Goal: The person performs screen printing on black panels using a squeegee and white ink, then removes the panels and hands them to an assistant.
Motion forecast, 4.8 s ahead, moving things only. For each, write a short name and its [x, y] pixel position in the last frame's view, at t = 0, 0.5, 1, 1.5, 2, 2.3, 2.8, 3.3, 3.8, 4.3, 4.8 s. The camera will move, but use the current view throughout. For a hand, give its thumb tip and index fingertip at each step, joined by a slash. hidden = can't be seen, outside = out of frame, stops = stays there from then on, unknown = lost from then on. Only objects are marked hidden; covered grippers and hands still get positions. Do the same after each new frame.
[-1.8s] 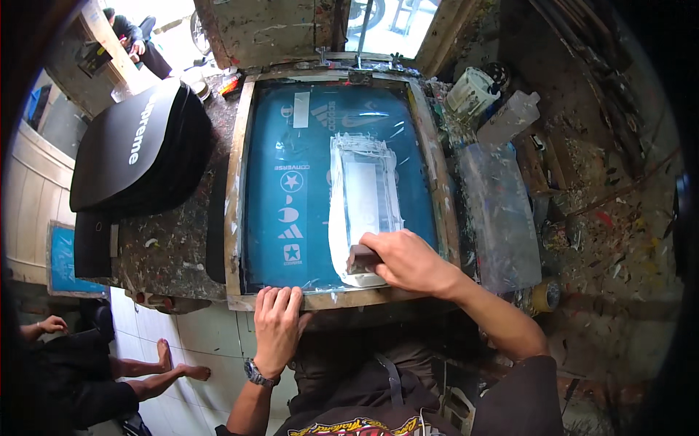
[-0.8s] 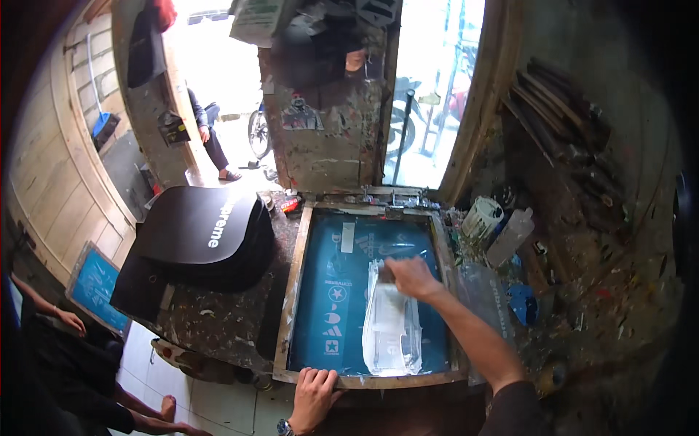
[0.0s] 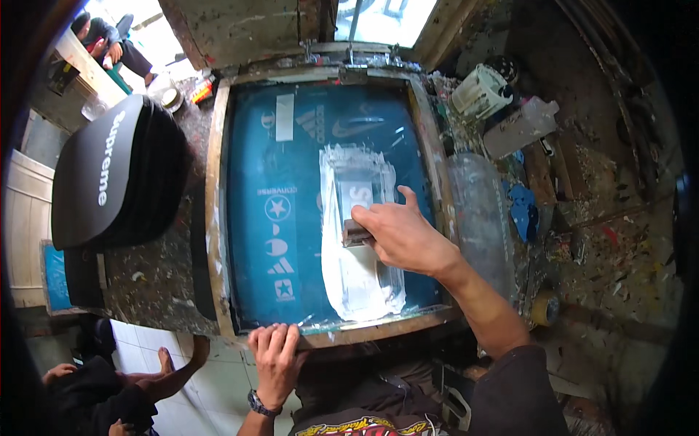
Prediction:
wooden screen printing frame with blue mesh: [328, 202] [332, 212] [340, 214] [333, 263] outside outside outside outside outside outside outside
small wooden squeegee: [359, 231] [367, 300] [374, 316] [438, 311] hidden hidden hidden hidden hidden hidden hidden
black Supreme panel: [200, 251] [200, 251] [200, 251] [200, 251] [310, 229] [219, 208] [58, 257] [58, 257] [58, 257] [58, 257] hidden
left hand: [304, 353]/[295, 327] [307, 342]/[296, 321] [310, 344]/[294, 326] [282, 346]/[232, 360] [236, 282]/[219, 254] [124, 178]/[126, 150] [46, 301]/[27, 281] unknown
right hand: [382, 235]/[365, 221] [382, 309]/[366, 290] [361, 325]/[380, 312] [392, 327]/[471, 287] unknown

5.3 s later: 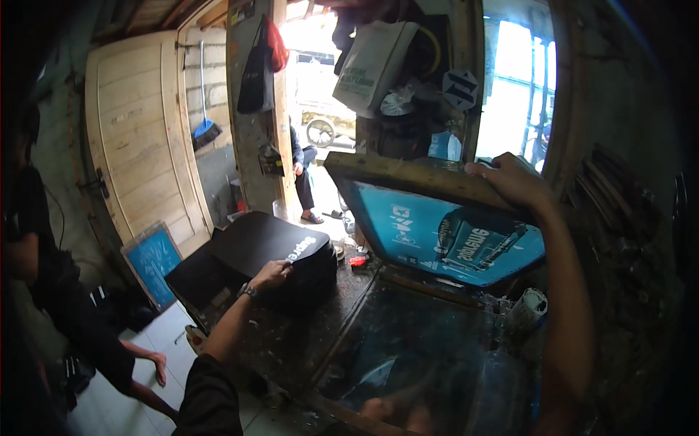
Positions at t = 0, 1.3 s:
black Supreme panel: [268, 244] [366, 376]
left hand: [289, 269]/[286, 268] [418, 420]/[428, 404]

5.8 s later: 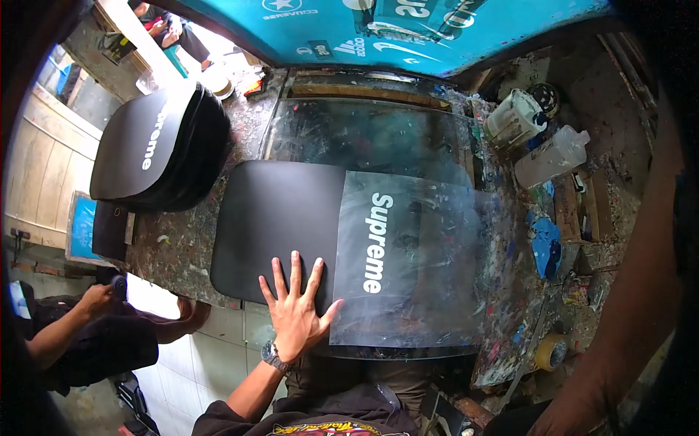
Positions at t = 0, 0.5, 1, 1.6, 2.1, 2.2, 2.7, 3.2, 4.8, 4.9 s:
wooden screen printing frame with blue mesh: hidden hidden outside [337, 208] [350, 203] [355, 204] [348, 201] [350, 200] [358, 225] [353, 225]
small wooden squeegee: hidden hidden hidden [374, 306] [364, 312] [366, 304] [361, 270] [377, 227] [368, 314] [366, 316]
black Supreme panel: [311, 234] [307, 236] [220, 234] stops
clear plastic film with Supreme logo: [406, 262] [404, 260] [412, 263] [504, 275] stops
left hand: [338, 301]/[317, 262] [339, 301]/[316, 261] [345, 314]/[347, 289] [243, 300]/[232, 277] [304, 340]/[300, 318] [305, 341]/[301, 318] [308, 337]/[303, 314] [311, 337]/[306, 314] [314, 314]/[297, 297] [310, 314]/[292, 297]

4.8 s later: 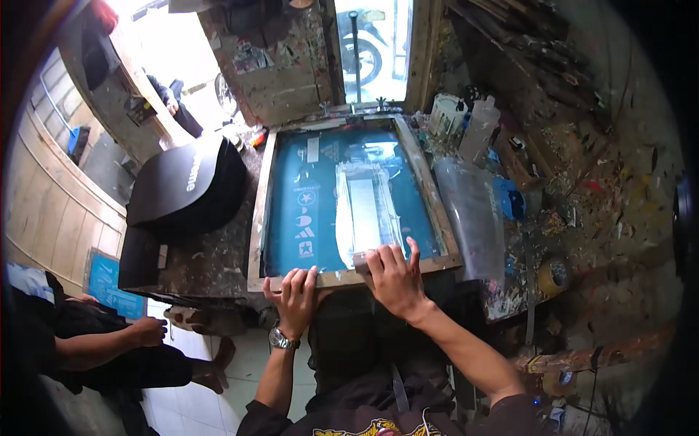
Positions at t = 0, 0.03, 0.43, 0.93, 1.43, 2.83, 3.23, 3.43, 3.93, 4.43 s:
wooden screen printing frame with blue mesh: [347, 198] [344, 197] [309, 139] [326, 64] [311, 52] [331, 32] [327, 25] [354, 38] [337, 66] [325, 61]
small wooden squeegee: [369, 262] [367, 260] [354, 104] hidden hidden hidden hidden hidden hidden hidden
black Supreme panel: [249, 231] [249, 231] [249, 231] [320, 233] [280, 160] [167, 148] [167, 148] [167, 148] [167, 148] hidden
black Supreme panel: hidden hidden hidden hidden [314, 246] [302, 197] [300, 184] [316, 193] [315, 201] [313, 203]
left hand: [329, 287]/[313, 269] [326, 286]/[309, 267] [355, 264]/[339, 240] [275, 279]/[242, 274] [206, 169]/[207, 149] [352, 279]/[343, 253] [359, 288]/[342, 256] [360, 292]/[350, 260] [355, 281]/[341, 250] [355, 277]/[340, 246]
right hand: [368, 268]/[371, 255] [364, 267]/[369, 253] [328, 107]/[367, 93] outside outside outside outside outside outside outside

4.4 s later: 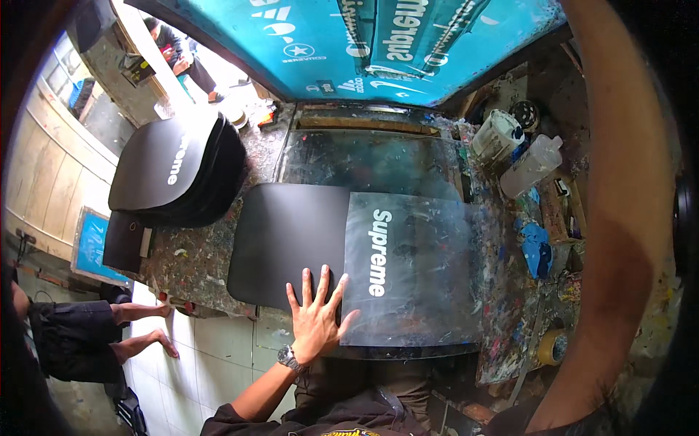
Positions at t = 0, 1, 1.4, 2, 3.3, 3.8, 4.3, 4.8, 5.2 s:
wooden screen printing frame with blue mesh: [366, 44] [366, 51] [373, 30] [357, 204] [359, 221] stops
small wooden squeegee: hidden hidden hidden [353, 291] [379, 320] stops
black Supreme panel: [319, 249] [320, 250] [346, 253] hidden hidden hidden hidden hidden hidden
clear plastic film with Supreme logo: [413, 270] [413, 270] [431, 269] [487, 266] stops
small piece of clear tape: hidden hidden hidden hidden [505, 415] [484, 369] [457, 388] [476, 429] outside
left hand: [354, 312]/[343, 276] [354, 313]/[344, 277] [406, 321]/[414, 291] [262, 280]/[266, 264] [544, 377]/[545, 373] [476, 360]/[478, 355] [461, 398]/[473, 363] unknown
right hand: outside outside outside [375, 321]/[408, 296] [498, 416]/[497, 411] [490, 376]/[489, 358] [467, 419]/[470, 411] unknown

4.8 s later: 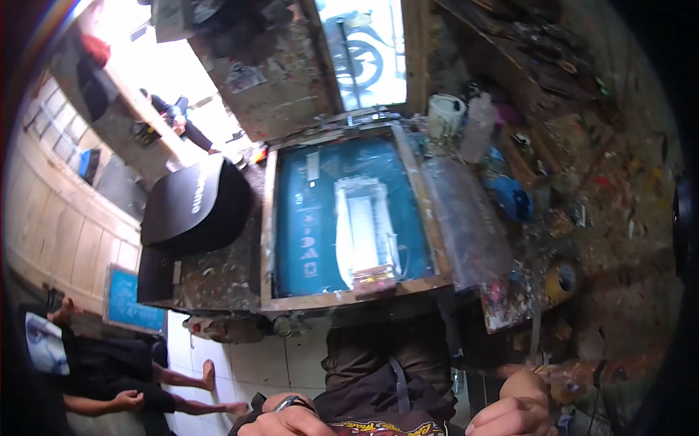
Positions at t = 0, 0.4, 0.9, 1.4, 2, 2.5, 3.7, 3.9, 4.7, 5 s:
wooden screen printing frame with blue mesh: [349, 216] [349, 216] [349, 216] [349, 216] [349, 216] [345, 216] [304, 156] [298, 105] [302, 66] [305, 60]
small wooden squeegee: [374, 281] [374, 281] [374, 281] [374, 281] [374, 281] [370, 282] [323, 115] [301, 43] hidden hidden
small piece of clear tape: [459, 334] [479, 362] hidden hidden [382, 330] [309, 293] [195, 222] [263, 208] [289, 61] [280, 56]
left hand: outside outside [578, 371]/[589, 346] [540, 383]/[560, 354] [380, 344]/[376, 321] [310, 295]/[307, 286] [251, 240]/[200, 204] [273, 229]/[256, 205] [287, 62]/[286, 59] [279, 58]/[279, 55]
right hand: outside [461, 377]/[467, 370] [455, 353]/[457, 349] [483, 340]/[484, 335] [392, 329]/[395, 323] [369, 302]/[367, 280] [294, 127]/[338, 109] [275, 52]/[324, 50] outside/[309, 1] outside

